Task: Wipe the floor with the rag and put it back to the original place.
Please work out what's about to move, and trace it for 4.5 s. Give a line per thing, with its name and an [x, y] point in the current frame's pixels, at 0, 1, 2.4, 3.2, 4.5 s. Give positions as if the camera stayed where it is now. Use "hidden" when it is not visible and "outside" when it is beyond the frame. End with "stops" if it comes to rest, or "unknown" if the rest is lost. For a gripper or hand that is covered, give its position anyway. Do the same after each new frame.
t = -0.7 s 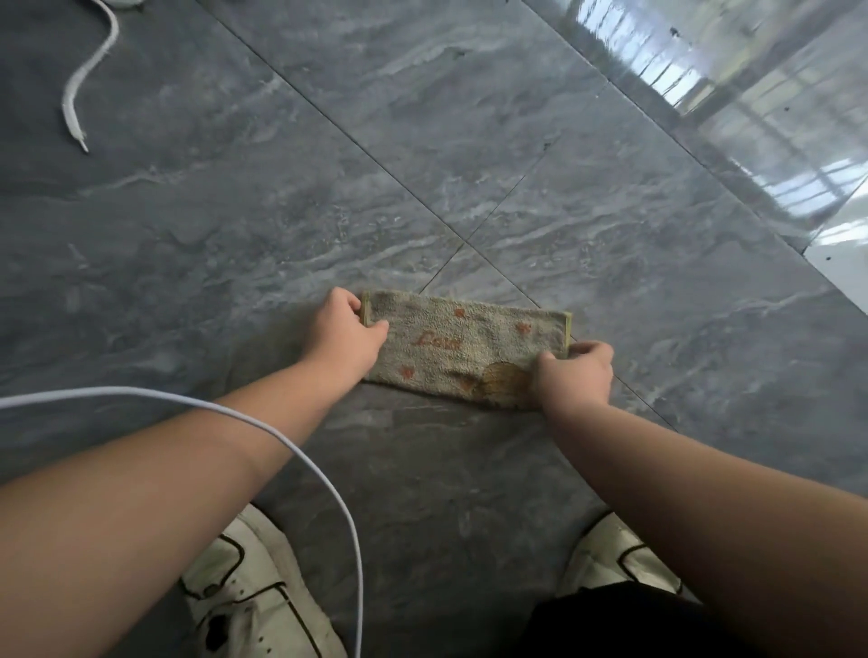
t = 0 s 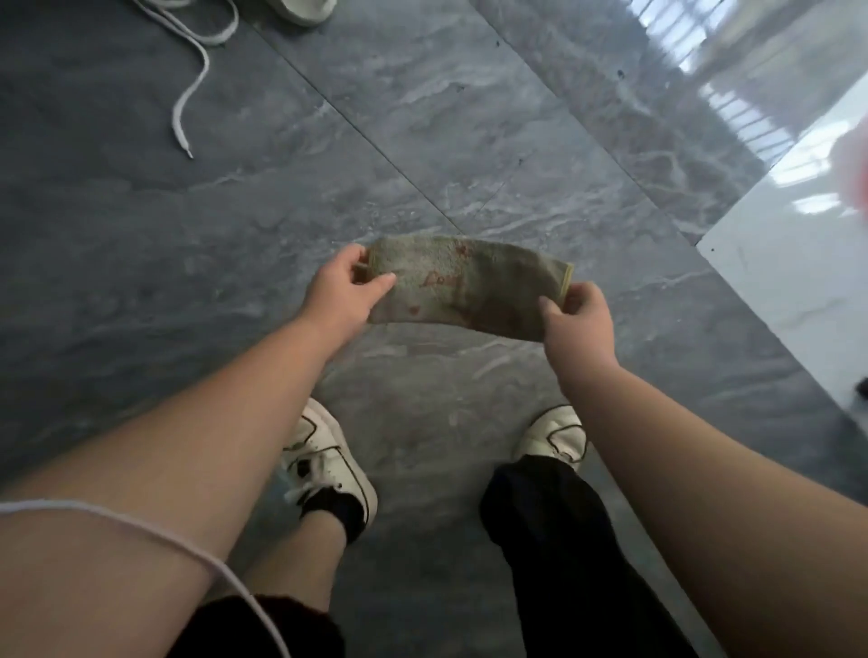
olive green patterned rag: [468, 286] hidden hidden hidden outside

